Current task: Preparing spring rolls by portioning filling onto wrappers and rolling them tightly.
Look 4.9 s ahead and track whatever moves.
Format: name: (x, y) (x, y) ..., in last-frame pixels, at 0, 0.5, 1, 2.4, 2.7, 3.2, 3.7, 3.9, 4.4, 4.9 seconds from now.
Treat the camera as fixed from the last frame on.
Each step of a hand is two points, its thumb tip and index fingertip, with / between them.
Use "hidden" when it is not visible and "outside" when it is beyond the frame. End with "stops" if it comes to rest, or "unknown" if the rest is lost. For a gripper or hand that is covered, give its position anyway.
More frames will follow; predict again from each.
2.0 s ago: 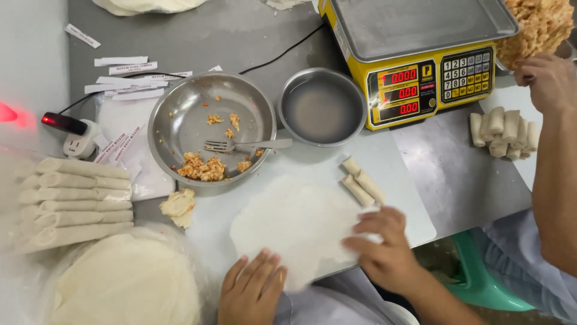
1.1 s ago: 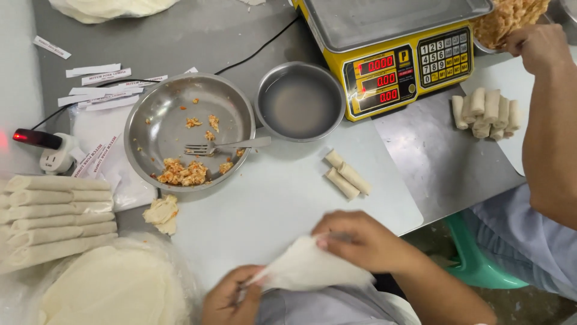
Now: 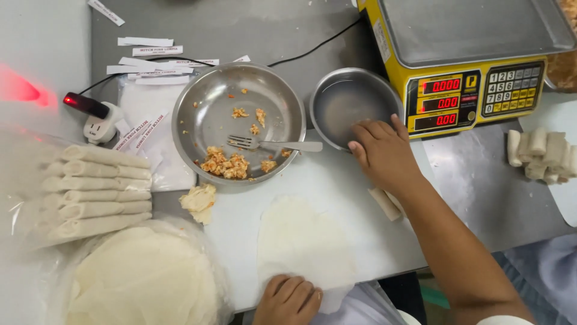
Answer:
metal fork: (274, 144) (274, 144) (274, 144) (283, 153) (275, 158) (274, 160) (331, 256) (345, 265) (359, 265) (331, 213)
left hand: (320, 289)/(317, 295) (310, 298)/(321, 272) (318, 287)/(320, 277) (316, 273)/(318, 278) (316, 273)/(318, 280) (314, 277)/(316, 279) (314, 303)/(311, 309) (315, 298)/(311, 306) (315, 294)/(312, 307) (309, 287)/(311, 299)
right hand: (352, 145)/(351, 130) (295, 211)/(283, 185) (291, 187)/(292, 177) (301, 149)/(299, 151) (290, 150)/(294, 157) (289, 153)/(296, 162) (339, 251)/(356, 251) (351, 264)/(371, 265) (359, 265)/(382, 264) (340, 212)/(356, 207)

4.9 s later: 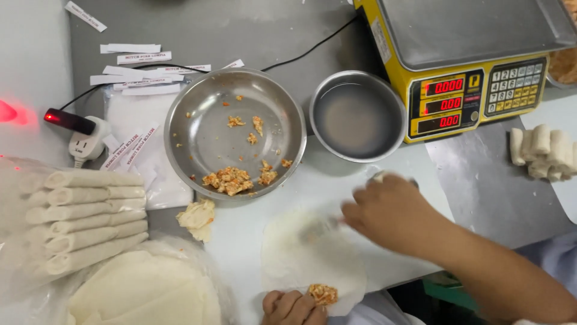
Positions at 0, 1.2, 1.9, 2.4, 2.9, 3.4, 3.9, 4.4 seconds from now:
thin white spring roll wrapper: (312, 260) (312, 260) (312, 260) (312, 260) (308, 247) stops
metal fork: (335, 223) (298, 182) (357, 284) (331, 203) (270, 148) stops
left hand: (317, 302)/(319, 314) (315, 301)/(318, 314) (315, 314)/(312, 323) (308, 308)/(309, 317) (301, 275)/(298, 273) (319, 287)/(310, 276) (312, 282)/(297, 273) (292, 291)/(291, 277)
right hand: (345, 220)/(360, 214) (306, 171)/(327, 175) (360, 278)/(380, 277) (347, 210)/(346, 204) (321, 202)/(305, 190) (329, 287)/(319, 276) (322, 274)/(320, 269) (356, 280)/(334, 255)

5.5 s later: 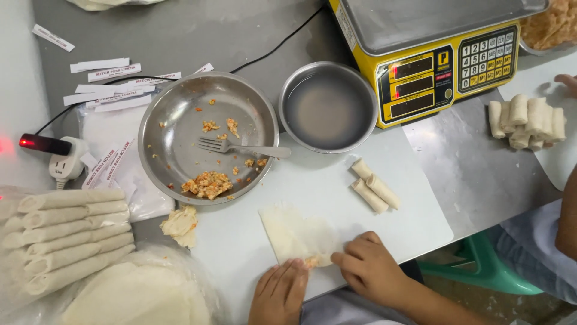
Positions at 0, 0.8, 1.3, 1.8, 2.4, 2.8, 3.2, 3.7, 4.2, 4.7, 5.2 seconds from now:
thin white spring roll wrapper: (298, 239) (291, 241) (291, 240) (289, 241) (292, 243) (293, 241) (290, 240) (284, 233) (283, 231) stops
left hand: (307, 277)/(305, 269) (304, 275)/(302, 281) (300, 276)/(301, 277) (298, 276)/(301, 268) (299, 277)/(299, 260) (300, 279)/(301, 262) (299, 274)/(296, 265) (296, 264)/(290, 254) (279, 247)/(284, 239) (283, 249)/(283, 233) (275, 238)/(278, 228)
right hand: (342, 259)/(333, 260) (337, 171)/(330, 154) (317, 236)/(298, 211) (298, 240)/(276, 220) (280, 228)/(257, 207) (290, 222)/(274, 206) (313, 263)/(302, 261) (311, 252)/(294, 246) (296, 230)/(291, 230) (294, 238)/(291, 228) (298, 223)/(291, 221)

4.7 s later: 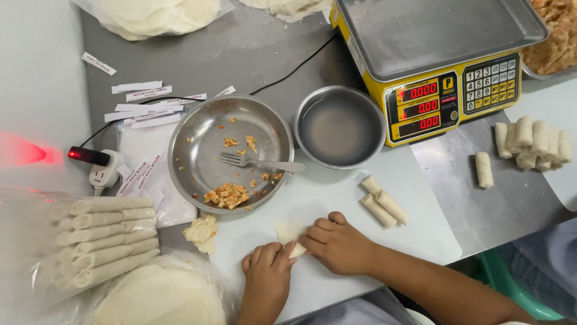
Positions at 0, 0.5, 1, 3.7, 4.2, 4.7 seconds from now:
thin white spring roll wrapper: (295, 242) (294, 238) (287, 228) (382, 52) (398, 186) (392, 191)
left hand: (294, 260)/(294, 244) (286, 248)/(289, 239) (283, 234)/(278, 222) unknown
right hand: (305, 249)/(302, 239) (308, 235)/(302, 232) (302, 223)/(295, 222) (377, 62)/(377, 44) (394, 193)/(398, 175) (369, 205)/(372, 183)

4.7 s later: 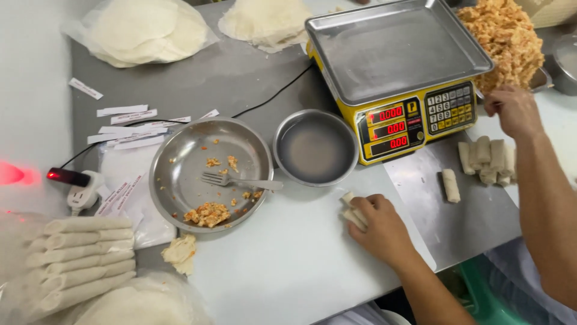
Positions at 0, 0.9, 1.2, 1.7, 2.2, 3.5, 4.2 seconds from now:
thin white spring roll wrapper: (371, 209) (387, 199) stops
metal fork: (242, 182) (242, 182) (242, 182) (242, 182) (242, 182) (253, 179) (248, 167)
thin white spring roll wrapper: hidden (309, 282) (333, 283) (306, 266) stops
right hand: (351, 224)/(353, 202) (328, 273)/(330, 271) (364, 239)/(353, 232) (327, 190)/(320, 172) (289, 261)/(277, 234) (273, 185)/(263, 174) (273, 162)/(261, 164)

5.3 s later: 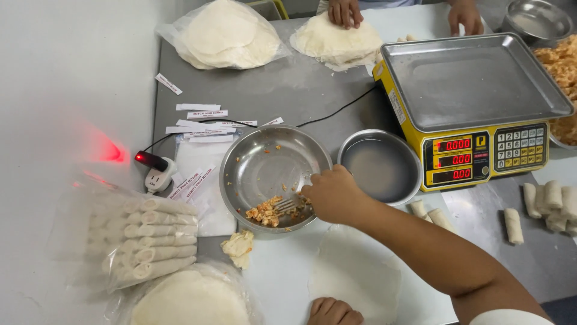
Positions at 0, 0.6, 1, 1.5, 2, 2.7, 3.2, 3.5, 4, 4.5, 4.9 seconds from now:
metal fork: (302, 200) (317, 181) (321, 173) (298, 197) (349, 230) (396, 298) (389, 306) (389, 295) (312, 191) (300, 190) (300, 190)
thin white spring roll wrapper: (356, 274) (356, 274) (356, 274) (356, 274) (356, 274) (356, 274) (356, 274) (356, 274) (356, 274) (351, 258) (350, 266)
left hand: (353, 324)/(356, 324) (354, 323)/outside (356, 322)/outside (359, 321)/(356, 324) (356, 323)/(356, 324) (347, 323)/outside (352, 319)/outside (355, 316)/outside (342, 324)/(345, 322) (352, 295)/(345, 276) (350, 304)/(347, 298)
right hand: (324, 199)/(314, 197) (347, 179)/(329, 183) (338, 165)/(337, 169) (305, 191)/(301, 191) (368, 229)/(356, 232) (404, 297)/(420, 300) (393, 298)/(413, 303) (392, 288)/(409, 289) (340, 203)/(322, 193) (361, 291)/(350, 274) (367, 307)/(356, 298)

